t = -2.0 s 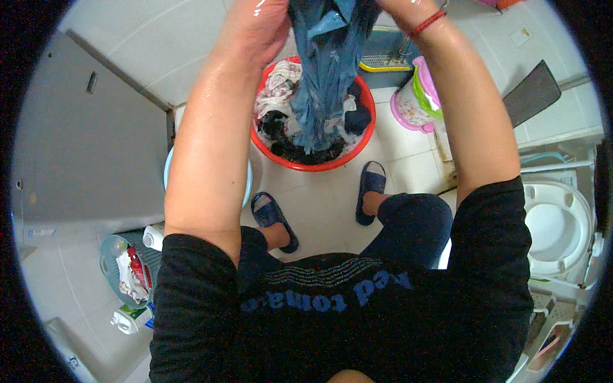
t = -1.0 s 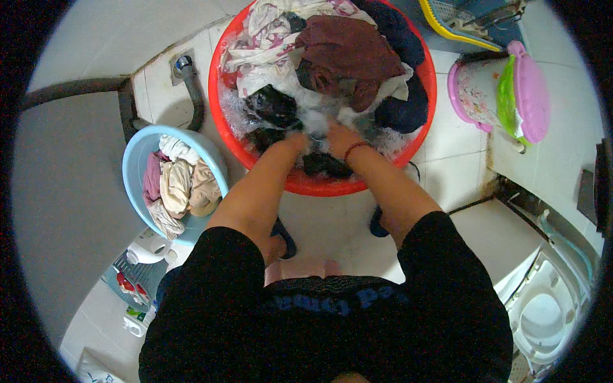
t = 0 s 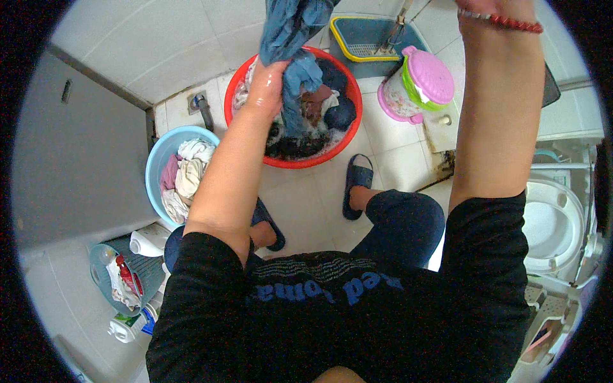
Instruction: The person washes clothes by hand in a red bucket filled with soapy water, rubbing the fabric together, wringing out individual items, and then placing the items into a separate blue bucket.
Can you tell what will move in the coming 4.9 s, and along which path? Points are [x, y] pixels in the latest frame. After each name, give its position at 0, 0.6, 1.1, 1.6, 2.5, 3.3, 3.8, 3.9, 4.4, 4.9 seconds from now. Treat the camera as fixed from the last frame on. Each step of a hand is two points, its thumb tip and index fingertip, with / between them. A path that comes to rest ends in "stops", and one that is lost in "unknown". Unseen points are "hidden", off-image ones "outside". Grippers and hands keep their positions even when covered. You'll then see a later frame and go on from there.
blue garment: [295, 48] [291, 130] [291, 117] [291, 95] [300, 140] [295, 98] [283, 77] [275, 77] [295, 112] [268, 137]
left hand: [294, 61]/[286, 49] [283, 152]/[279, 125] [273, 156]/[275, 153] [289, 86]/[292, 60] [290, 155]/[289, 148] [273, 98]/[289, 93] [285, 74]/[289, 65] [275, 68]/[284, 61] [268, 105]/[265, 100] [280, 163]/[287, 148]

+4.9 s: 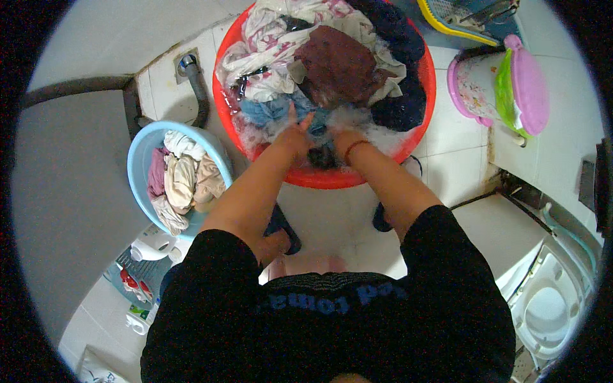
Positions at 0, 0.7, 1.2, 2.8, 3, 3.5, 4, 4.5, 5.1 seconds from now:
blue garment: [287, 113] [347, 88] [320, 128] [327, 94] [325, 113] [353, 109] [373, 117] [351, 112] [162, 124]
left hand: [301, 152]/[313, 129] [315, 136]/[312, 114] [312, 151]/[309, 144] [256, 187]/[358, 149] [352, 238]/[337, 152] [356, 208]/[355, 161] [281, 153]/[373, 155] [373, 214]/[314, 121] [153, 177]/[111, 152]
right hand: [343, 147]/[334, 135] [373, 117]/[362, 95] [343, 146]/[334, 136] [428, 63]/[365, 49] [365, 64]/[328, 67] [358, 85]/[367, 38] [462, 66]/[391, 48] [331, 109]/[341, 73] [384, 90]/[387, 90]

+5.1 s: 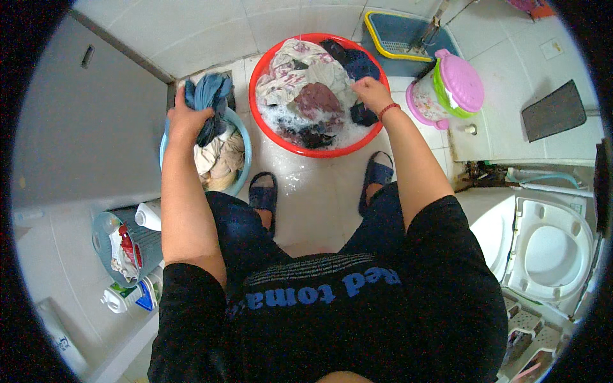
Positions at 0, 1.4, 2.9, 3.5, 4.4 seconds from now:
blue garment: [209, 102] [203, 139] stops
maroon garment with olive trim: [318, 101] [319, 99] [317, 106] [299, 104] [318, 109]
left hand: [210, 112]/[181, 93] [288, 103]/[278, 99] [311, 110]/[310, 111] [311, 98]/[325, 97] [313, 106]/[331, 111]
right hand: [350, 83]/[354, 87] [321, 77]/[314, 81] [334, 94]/[323, 98] [307, 104]/[317, 101] [326, 116]/[321, 115]

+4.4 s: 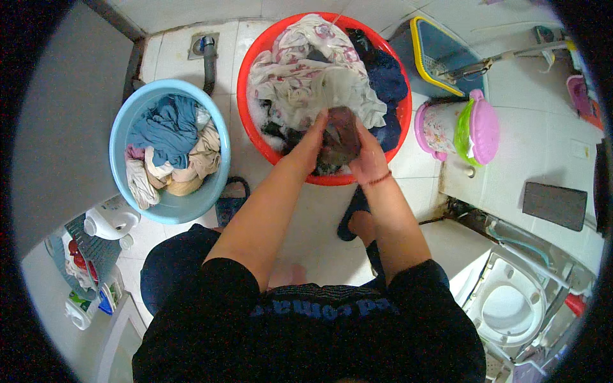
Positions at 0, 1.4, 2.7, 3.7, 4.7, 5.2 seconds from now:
maroon garment with olive trim: [340, 137] [336, 152] [357, 132] [140, 161] stops
pale gray-green garment: [345, 92] [345, 92] [345, 92] [378, 131] [307, 132] [338, 131]
left hand: [323, 116]/[341, 124] [331, 110]/[344, 123] [360, 150]/[350, 143] [327, 151]/[342, 118] [286, 147]/[279, 144] [268, 91]/[273, 55]
right hand: [336, 134]/[329, 128] [345, 164]/[345, 155] [350, 85]/[349, 94] [377, 142]/[376, 112] [312, 143]/[311, 135] [307, 154]/[301, 136]

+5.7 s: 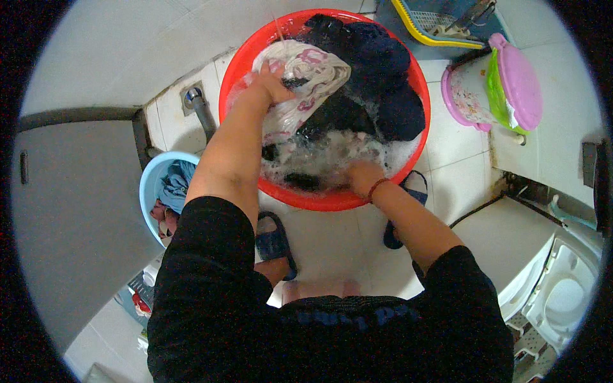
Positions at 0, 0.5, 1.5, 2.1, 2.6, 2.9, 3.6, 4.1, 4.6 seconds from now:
pale gray-green garment: [343, 153] [368, 131] [356, 115] [341, 129] [335, 130] outside [417, 114] [320, 150] [348, 143]
white garment with pink floral print: [299, 81] [295, 117] [387, 105] stops
left hand: [295, 101]/[282, 65] [300, 134]/[288, 133] [338, 158]/[330, 134] [319, 158]/[324, 139] [316, 133]/[334, 111] unknown
right hand: [348, 179]/[342, 173] [381, 144]/[378, 139] [390, 103]/[380, 81] [332, 149]/[326, 129] [342, 161]/[342, 125] [357, 87]/[353, 53] unknown

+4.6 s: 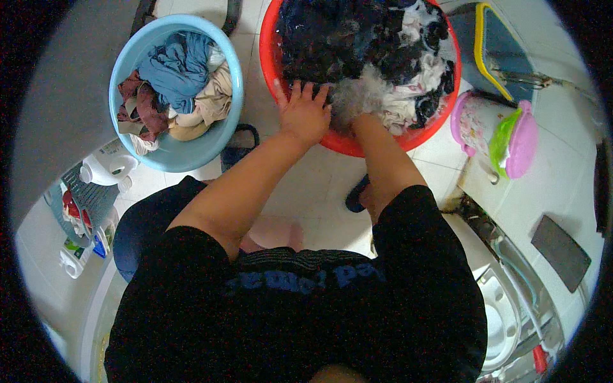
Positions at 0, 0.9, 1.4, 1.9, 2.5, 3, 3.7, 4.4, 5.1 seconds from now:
pale gray-green garment: [356, 98] [395, 103] [418, 110] [336, 61] [389, 98] [402, 87] [382, 85] [334, 75] [406, 107]
left hand: [326, 108]/[323, 86] [379, 57]/[417, 66] [413, 78]/[428, 85] [336, 98]/[344, 74] [355, 64]/[365, 69] [386, 40]/[420, 50] [366, 78]/[362, 49] [345, 95]/[340, 91] [378, 53]/[425, 64]
right hand: [342, 100]/[343, 88] [345, 129]/[372, 92] [458, 69]/[440, 71] [349, 107]/[356, 83] [422, 113]/[418, 92] [333, 126]/[353, 95] [425, 72]/[423, 66] [352, 95]/[355, 85] [357, 136]/[389, 113]

